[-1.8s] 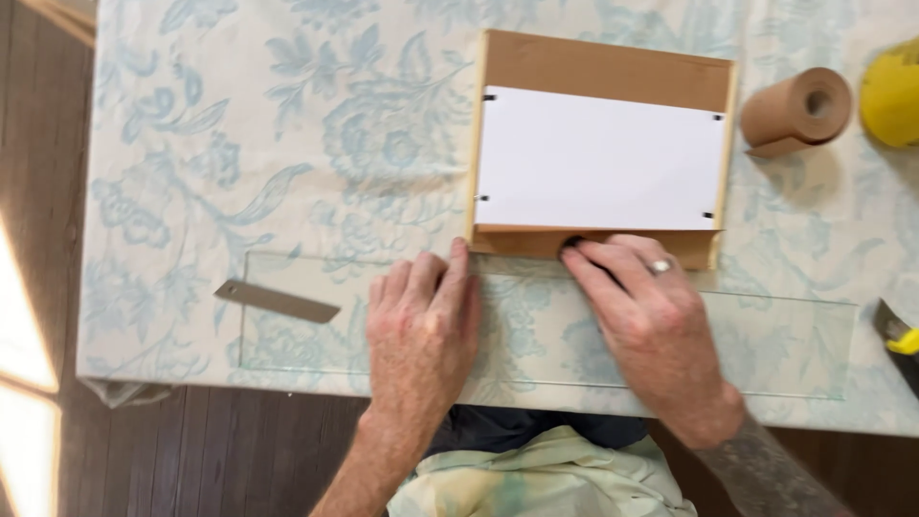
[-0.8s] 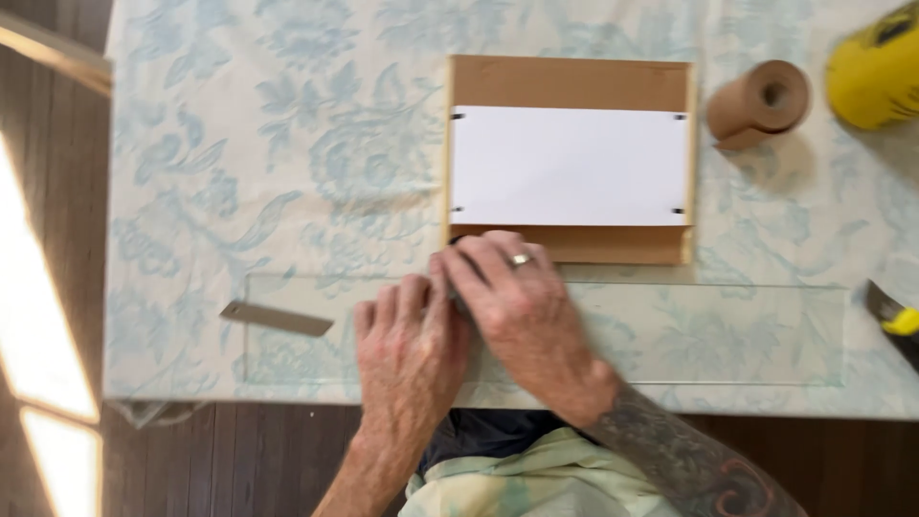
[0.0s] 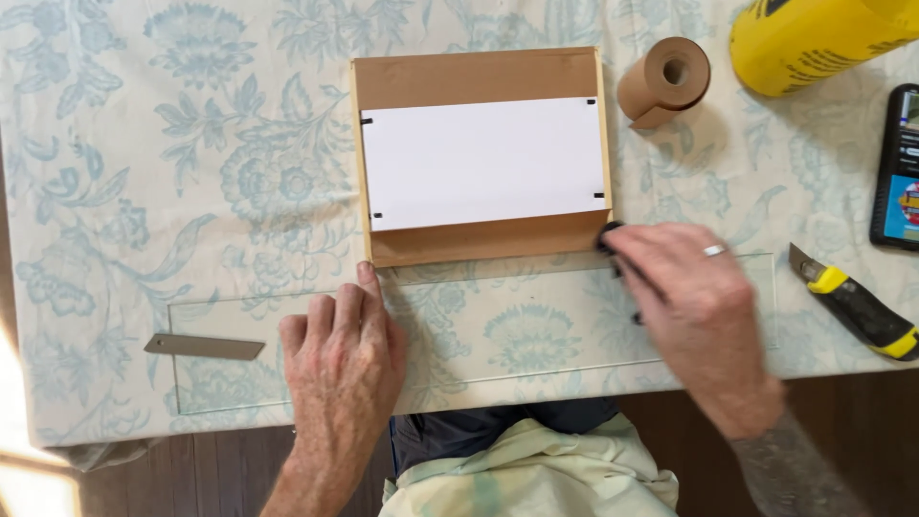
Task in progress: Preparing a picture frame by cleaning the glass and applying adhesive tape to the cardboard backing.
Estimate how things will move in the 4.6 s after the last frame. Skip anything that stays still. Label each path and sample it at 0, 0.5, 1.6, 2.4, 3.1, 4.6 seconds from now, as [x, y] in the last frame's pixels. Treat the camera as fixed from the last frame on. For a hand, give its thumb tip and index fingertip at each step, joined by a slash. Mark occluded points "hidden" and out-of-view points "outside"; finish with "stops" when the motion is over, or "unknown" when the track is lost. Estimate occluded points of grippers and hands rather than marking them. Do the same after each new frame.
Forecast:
black cloth: [612, 241] [396, 251] [359, 214] [641, 209] [355, 223] [360, 228]
left hand: [379, 310]/[364, 265] [369, 310]/[355, 267] [372, 307]/[365, 286] [376, 310]/[361, 264] [366, 310]/[360, 272] [362, 315]/[362, 276]
right hand: [618, 267]/[614, 233] [427, 273]/[395, 244] [383, 248]/[357, 221] [645, 230]/[638, 190] [394, 252]/[359, 226] [400, 244]/[366, 220]

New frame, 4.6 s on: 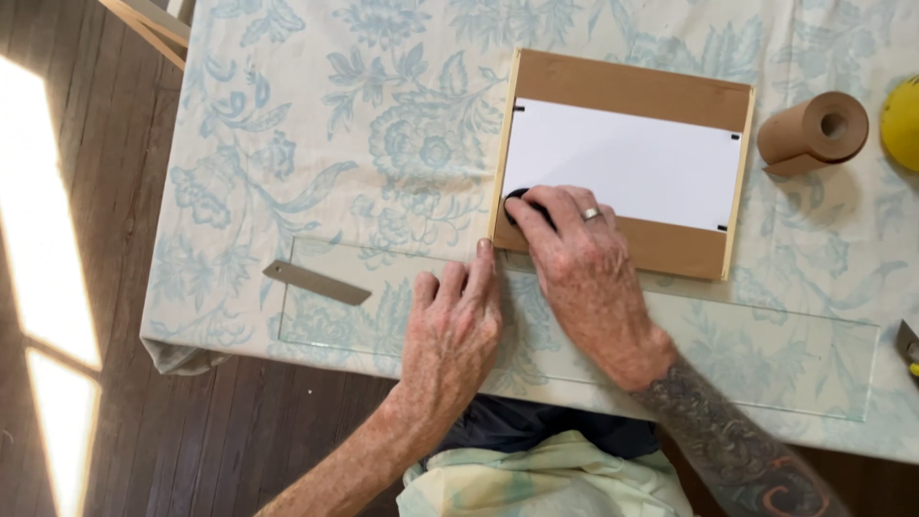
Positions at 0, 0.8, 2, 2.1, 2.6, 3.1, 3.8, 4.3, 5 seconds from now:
wooden picture frame with white backing: [623, 162] [623, 162] [623, 162] [623, 162] [623, 162] [623, 162] [623, 162] [579, 96] [643, 152]
black cloth: [528, 205] [553, 202] [616, 239] [570, 222] [560, 212] [729, 279] [885, 271] stops
left hand: [480, 290]/[485, 254] [484, 286]/[490, 255] [475, 294]/[482, 240] [481, 291]/[482, 240] [484, 288]/[486, 247] [480, 299]/[483, 245] [612, 323]/[584, 276] [521, 138]/[483, 100] [683, 158]/[693, 66]
right hand: [535, 231]/[513, 202] [507, 252]/[497, 208] [594, 280]/[582, 249] [545, 271]/[528, 238] [523, 268]/[497, 227] [765, 309]/[743, 259] [793, 209]/[853, 126] [632, 150]/[692, 68] [765, 292]/[806, 221]

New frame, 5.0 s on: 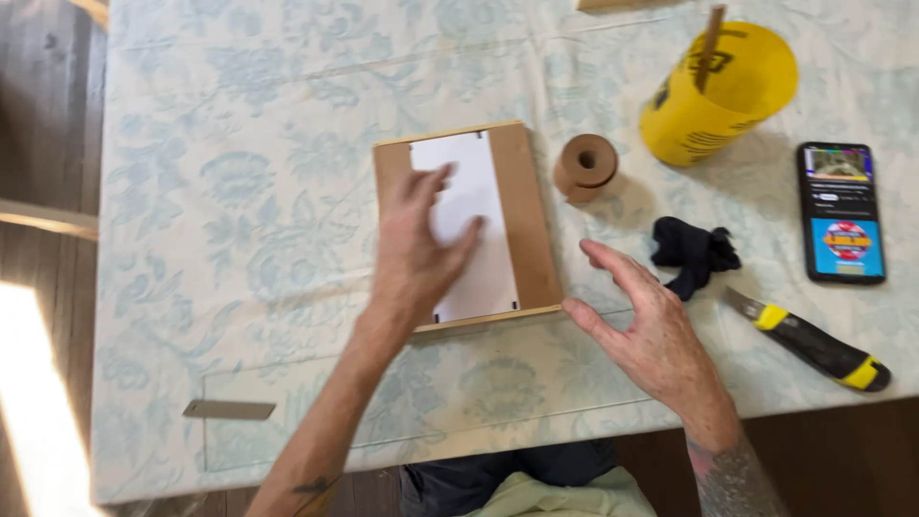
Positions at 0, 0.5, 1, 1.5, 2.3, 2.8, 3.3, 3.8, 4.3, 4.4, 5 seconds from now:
roll of brown paper tape: [586, 167] [600, 160] [593, 280] [471, 340] [473, 303] [465, 307] [477, 299] stops
left hand: [476, 223]/[450, 161] [591, 191]/[604, 133] [576, 274]/[598, 225] [465, 381]/[436, 294] [376, 331]/[364, 315] [411, 344]/[396, 284] [388, 322]/[384, 315] [391, 330]/[382, 317] [392, 330]/[385, 315] [391, 329]/[385, 316] [388, 333]/[391, 320]
right hand: [568, 308]/[582, 242] [656, 342]/[654, 304] [587, 337]/[658, 303] [480, 380]/[462, 298] [471, 339]/[459, 279] [466, 343]/[452, 281] [477, 332]/[464, 273] stops

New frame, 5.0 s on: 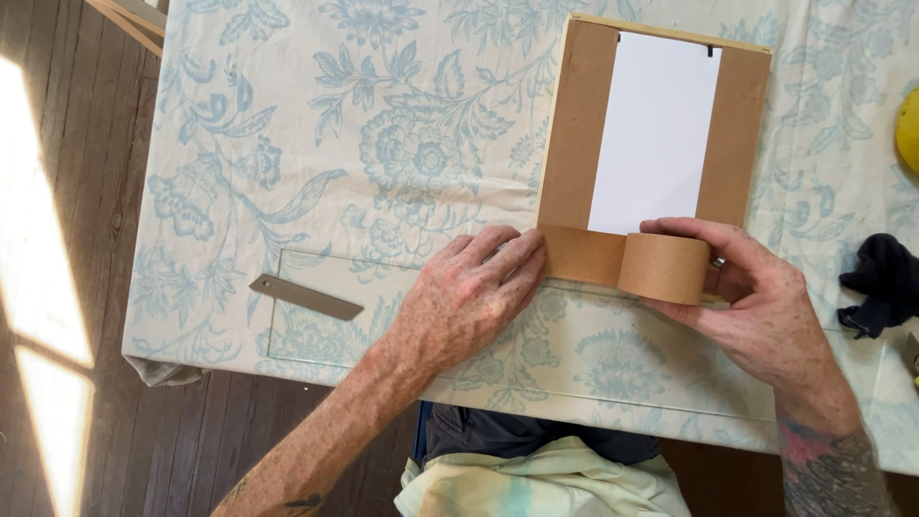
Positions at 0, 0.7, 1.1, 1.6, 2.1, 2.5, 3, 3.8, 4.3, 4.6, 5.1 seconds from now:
roll of brown paper tape: [663, 267] [663, 268] [680, 268] [792, 284] [786, 287] [785, 287] [782, 286] [780, 286] [767, 287] [769, 283] [813, 293]
left hand: [532, 267]/[540, 252] [524, 261]/[539, 250] [534, 266]/[540, 250] [545, 268]/[546, 255] [544, 271]/[548, 256] [539, 272]/[543, 254] [541, 266]/[545, 252] [545, 267]/[546, 256] [544, 266]/[546, 253] [548, 259]/[536, 256] [682, 273]/[718, 248]
right hand: [650, 301]/[655, 229] [650, 301]/[655, 229] [667, 309]/[679, 231] [786, 323]/[802, 246] [779, 324]/[797, 254] [771, 327]/[799, 253] [774, 321]/[789, 244] [772, 321]/[786, 246] [758, 318]/[777, 242] [756, 320]/[773, 245] [788, 317]/[831, 253]

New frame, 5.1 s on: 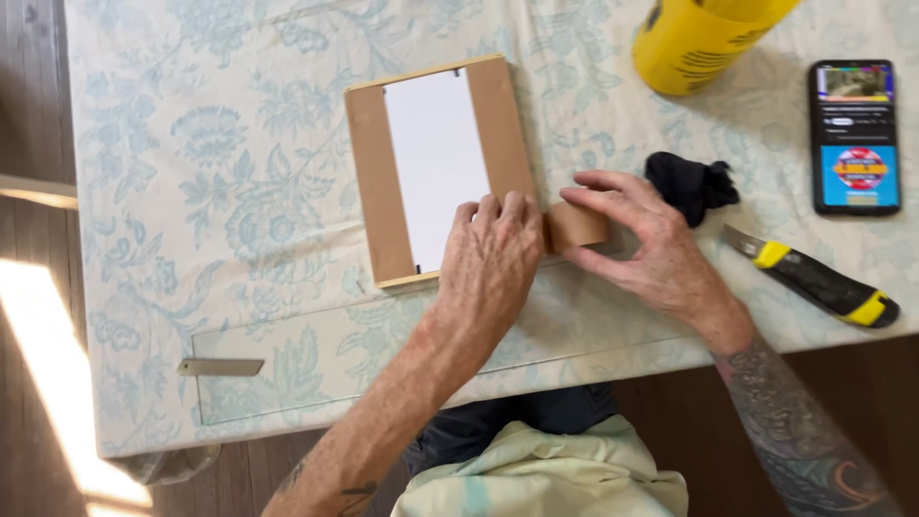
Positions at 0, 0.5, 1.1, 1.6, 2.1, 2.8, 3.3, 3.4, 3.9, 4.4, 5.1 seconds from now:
roll of brown paper tape: [577, 225] [613, 206] [595, 227] stops
left hand: [508, 246]/[523, 216] [552, 265]/[548, 234] [596, 341]/[582, 324] [622, 284]/[593, 234] [616, 256]/[615, 251] [615, 268]/[625, 270] [600, 279]/[620, 260] [605, 274]/[615, 275] [582, 276]/[588, 257] [607, 283]/[610, 283] [605, 284]/[602, 289]
right hand: [568, 252]/[564, 191] [639, 210]/[615, 181] [626, 227]/[608, 215] [628, 276]/[629, 245] [621, 262]/[624, 246] [629, 261]/[628, 264] [630, 269]/[630, 270] [624, 273]/[624, 272] [626, 277]/[633, 274] [633, 278]/[622, 277] [608, 291]/[614, 294]

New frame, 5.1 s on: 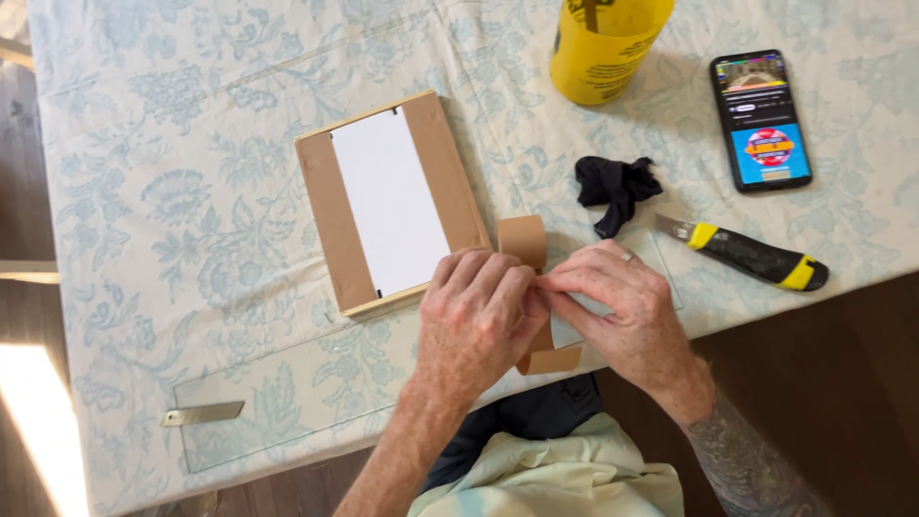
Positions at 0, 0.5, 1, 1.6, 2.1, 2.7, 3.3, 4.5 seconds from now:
black and yellow utility knife: [745, 253] [745, 253] [735, 250] [697, 270] [653, 261] [638, 239] [641, 242] [632, 245]
left hand: [531, 282]/[529, 286] [533, 292]/[533, 289] [507, 302]/[519, 295] [511, 296]/[520, 287] [520, 291]/[517, 272] [538, 283]/[528, 259] [536, 284]/[532, 261] [531, 287]/[524, 255]
right hand: [535, 288]/[539, 289] [547, 280]/[537, 271] [716, 253]/[716, 229] [689, 285]/[675, 256] [634, 264]/[607, 252] [616, 241]/[595, 230] [619, 253]/[598, 228] [614, 254]/[589, 233]

